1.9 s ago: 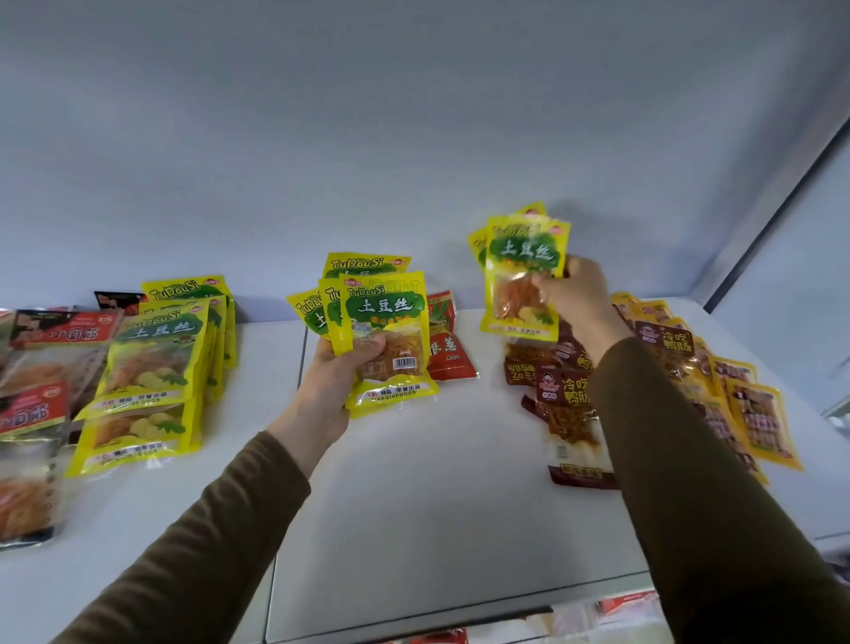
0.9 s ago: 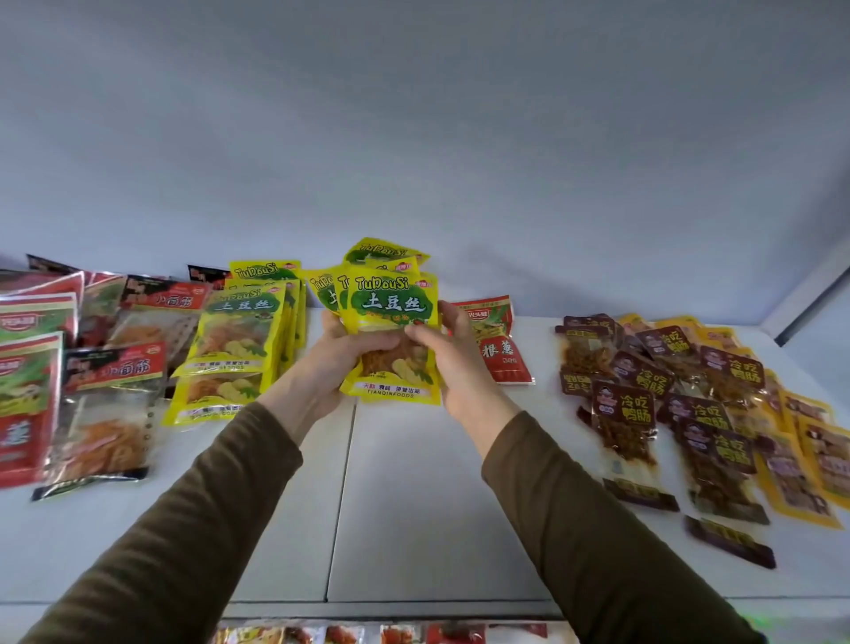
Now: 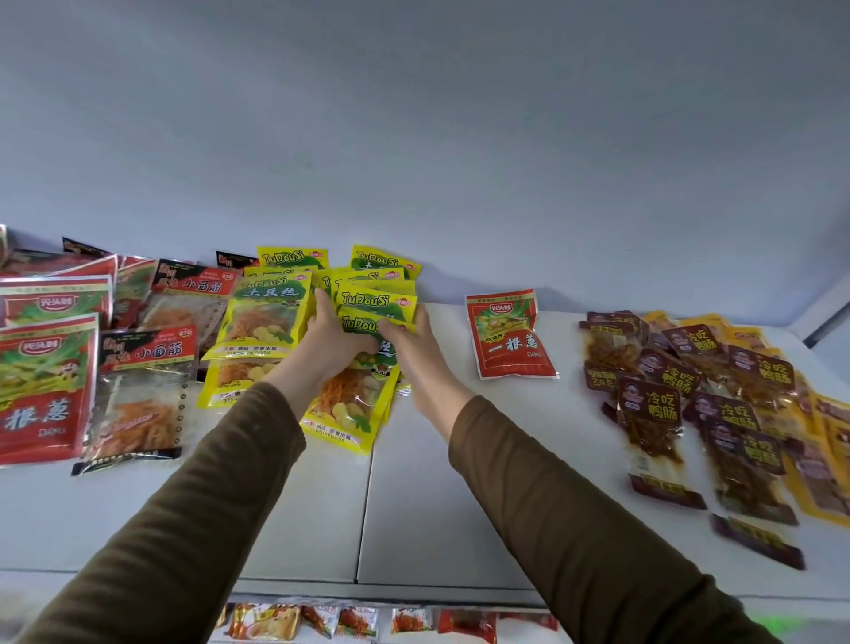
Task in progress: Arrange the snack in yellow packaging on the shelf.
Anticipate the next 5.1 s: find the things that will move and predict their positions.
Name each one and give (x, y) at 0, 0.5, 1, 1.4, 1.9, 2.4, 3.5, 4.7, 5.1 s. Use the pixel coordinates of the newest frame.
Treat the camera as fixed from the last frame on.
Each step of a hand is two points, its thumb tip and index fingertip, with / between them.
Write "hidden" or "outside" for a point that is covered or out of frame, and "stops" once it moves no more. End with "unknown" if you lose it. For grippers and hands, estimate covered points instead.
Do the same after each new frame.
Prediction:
red and green snack packet: (509, 336) (509, 336) (497, 330) (507, 322) (456, 294) (267, 346) (27, 424) outside hidden
left hand: (379, 344)/(315, 287) (383, 341)/(319, 280) (492, 349)/(467, 302) (510, 351)/(472, 309) (439, 344)/(403, 285) (226, 379)/(195, 328) (5, 469)/outside (155, 436)/(152, 358) (447, 495)/(449, 415)
right hand: (379, 321)/(397, 302) (420, 312)/(448, 291) (501, 342)/(540, 319) (516, 334)/(549, 293) (474, 310)/(501, 263) (250, 368)/(273, 320) outside/(51, 406) (174, 455)/(216, 399) (481, 511)/(532, 454)

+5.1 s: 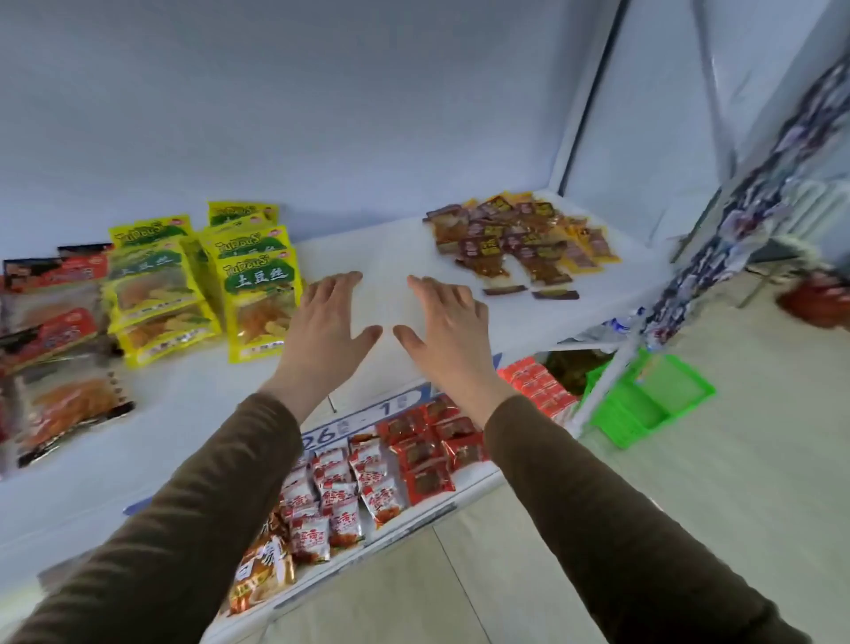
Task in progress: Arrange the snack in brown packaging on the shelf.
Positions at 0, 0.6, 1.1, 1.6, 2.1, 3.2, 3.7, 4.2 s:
bunch of brown snack packets: (478, 247) (478, 247) (479, 251) (467, 240) (466, 233) (445, 221) (417, 214) (437, 234)
left hand: (375, 330)/(355, 280) (483, 268)/(462, 232) (481, 247)/(441, 217) (470, 236)/(424, 197) (469, 225)/(430, 212) (411, 215)/(419, 210) (401, 215)/(405, 211) (454, 218)/(418, 217)
right hand: (400, 324)/(417, 277) (504, 266)/(510, 240) (481, 262)/(497, 210) (476, 251)/(480, 199) (475, 248)/(488, 187) (474, 208)/(470, 203) (498, 186)/(497, 181) (457, 215)/(445, 204)

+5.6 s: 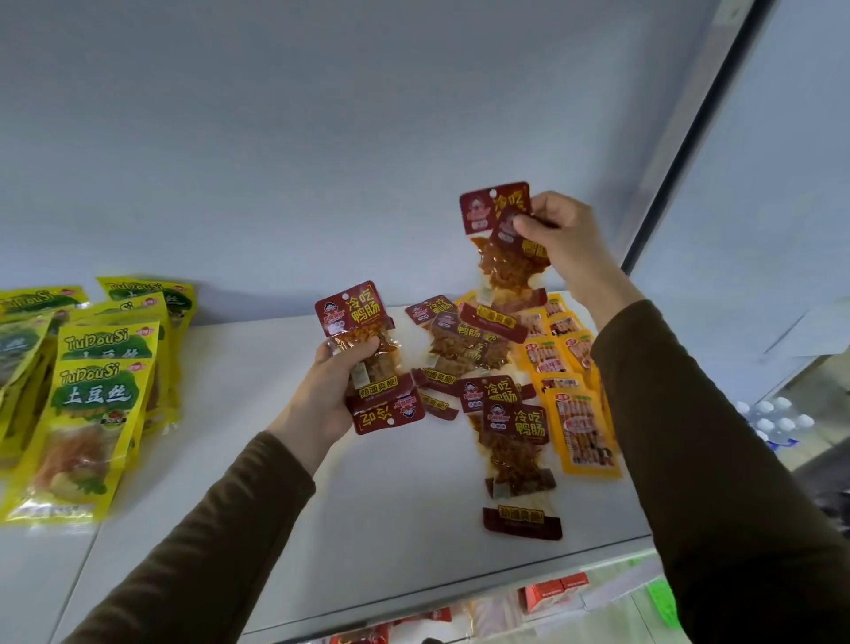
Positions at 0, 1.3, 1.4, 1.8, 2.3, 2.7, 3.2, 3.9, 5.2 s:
bunch of brown snack packets: (368, 356) (242, 367) (232, 366) (219, 378) (234, 386) (216, 379) stops
bunch of brown snack packets: (511, 432) (511, 432) (511, 432) (511, 432) (511, 432) (511, 432) (514, 418) (504, 407) (399, 387)
left hand: (380, 343)/(363, 336) (248, 341)/(224, 323) (237, 339)/(200, 318) (208, 333)/(172, 314) (233, 325)/(191, 289) (392, 342)/(372, 306) (459, 378)/(409, 322) (441, 353)/(429, 350) (388, 362)/(363, 353)
right hand: (511, 220)/(517, 222) (255, 355)/(259, 341) (246, 353)/(251, 337) (249, 338)/(251, 332) (278, 331)/(288, 306) (433, 328)/(433, 308) (493, 426)/(490, 352) (492, 391)/(493, 370) (512, 302)/(499, 289)

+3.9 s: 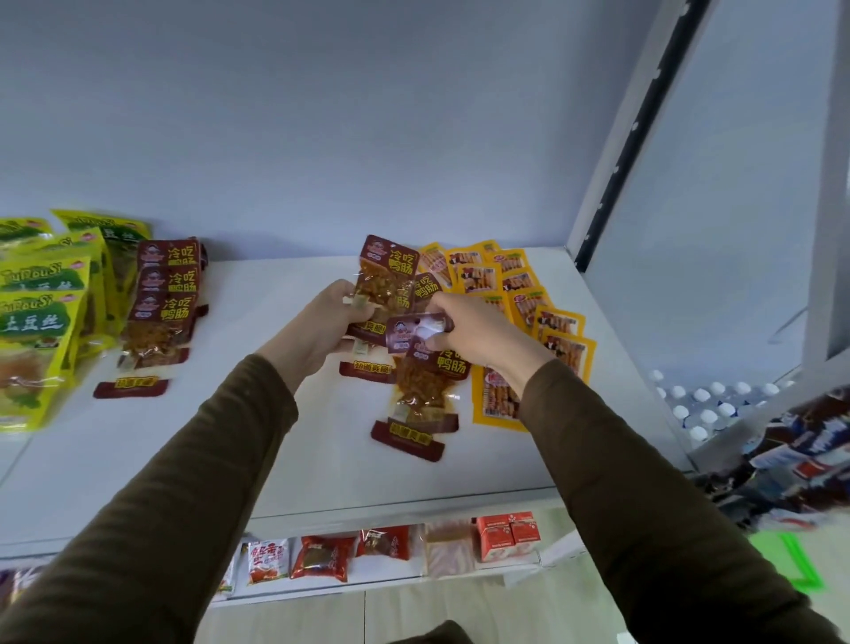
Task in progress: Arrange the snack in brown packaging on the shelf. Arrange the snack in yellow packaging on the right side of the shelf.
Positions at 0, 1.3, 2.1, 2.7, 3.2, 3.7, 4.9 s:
bunch of brown snack packets: (412, 352) (303, 323) (292, 308) (297, 288) (247, 303) (234, 316) (232, 314)
left hand: (376, 300)/(368, 296) (312, 303)/(294, 293) (298, 288)/(277, 285) (273, 278)/(286, 284) (258, 276)/(231, 265) (253, 283)/(217, 261) (445, 317)/(427, 254)
right hand: (424, 340)/(429, 320) (452, 251)/(442, 237) (361, 291)/(395, 230) (331, 263)/(355, 216) (268, 291)/(303, 275) (259, 287)/(297, 261) (498, 303)/(512, 271)

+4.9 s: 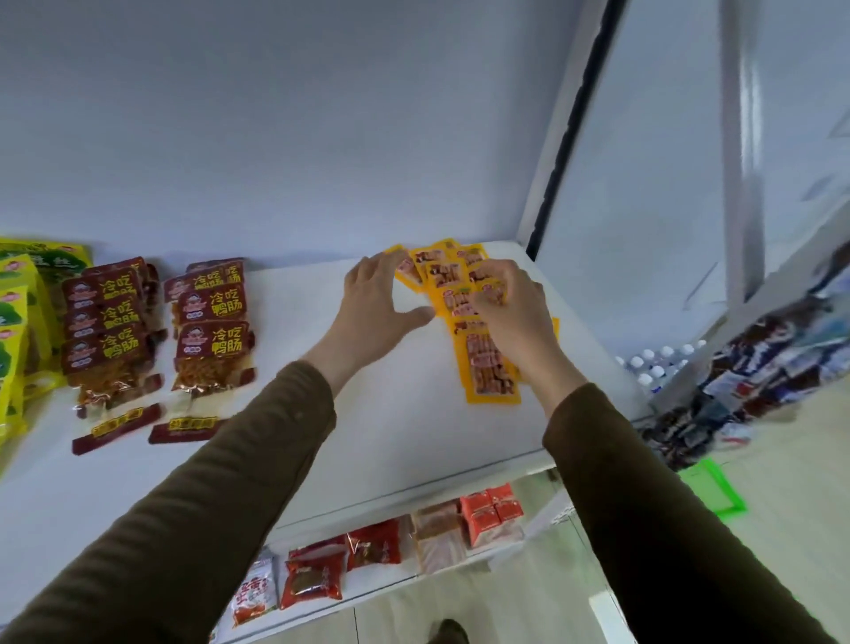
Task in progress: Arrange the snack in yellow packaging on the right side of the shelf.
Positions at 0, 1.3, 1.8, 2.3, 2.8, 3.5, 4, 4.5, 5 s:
bunch of small orange-yellow snack packets: (467, 325) (433, 303) (365, 263) (310, 293) (280, 294) (297, 304) (284, 299) stops
bunch of small orange-yellow snack packets: (517, 311) (517, 311) (517, 311) (517, 311) (517, 311) (517, 311) (517, 311) (496, 274) (483, 269)
left hand: (427, 309)/(402, 252) (448, 291)/(418, 264) (376, 260)/(325, 228) (317, 293)/(310, 277) (285, 307)/(226, 271) (314, 276)/(279, 245) (463, 265)/(427, 234) (468, 251)/(447, 238) (483, 247)/(491, 251)
right hand: (475, 290)/(483, 261) (430, 296)/(457, 256) (371, 267)/(378, 241) (314, 275)/(322, 265) (280, 276)/(301, 275) (330, 277)/(340, 259) (501, 305)/(546, 262) (500, 293)/(539, 268) (494, 264)/(513, 247)

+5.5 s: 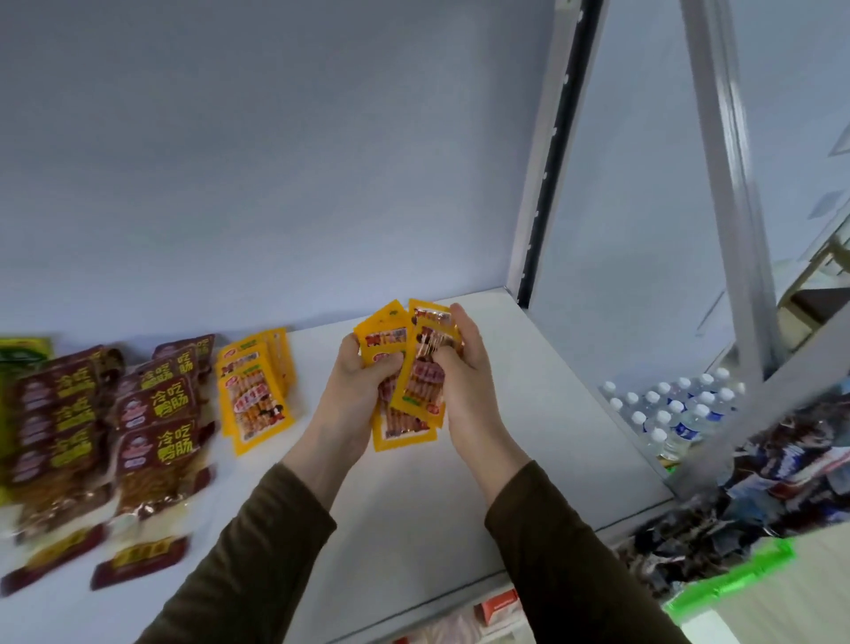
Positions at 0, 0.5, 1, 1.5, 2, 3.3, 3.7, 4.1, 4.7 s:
bunch of small orange-yellow snack packets: (405, 372) (343, 372) (332, 365) (335, 362) (330, 355) (304, 367) (335, 355) (341, 361) (349, 375)
left hand: (401, 355)/(389, 338) (326, 350)/(325, 339) (327, 374)/(291, 329) (341, 398)/(308, 359) (349, 394)/(305, 346) (265, 381)/(253, 341) (310, 364)/(293, 337) (328, 369)/(311, 335) (305, 335)/(295, 302)
right hand: (437, 345)/(453, 307) (354, 354)/(346, 346) (344, 340)/(365, 310) (357, 369)/(361, 337) (359, 350)/(361, 324) (321, 364)/(326, 336) (359, 345)/(378, 331) (346, 345)/(374, 304) (368, 366)/(371, 326)

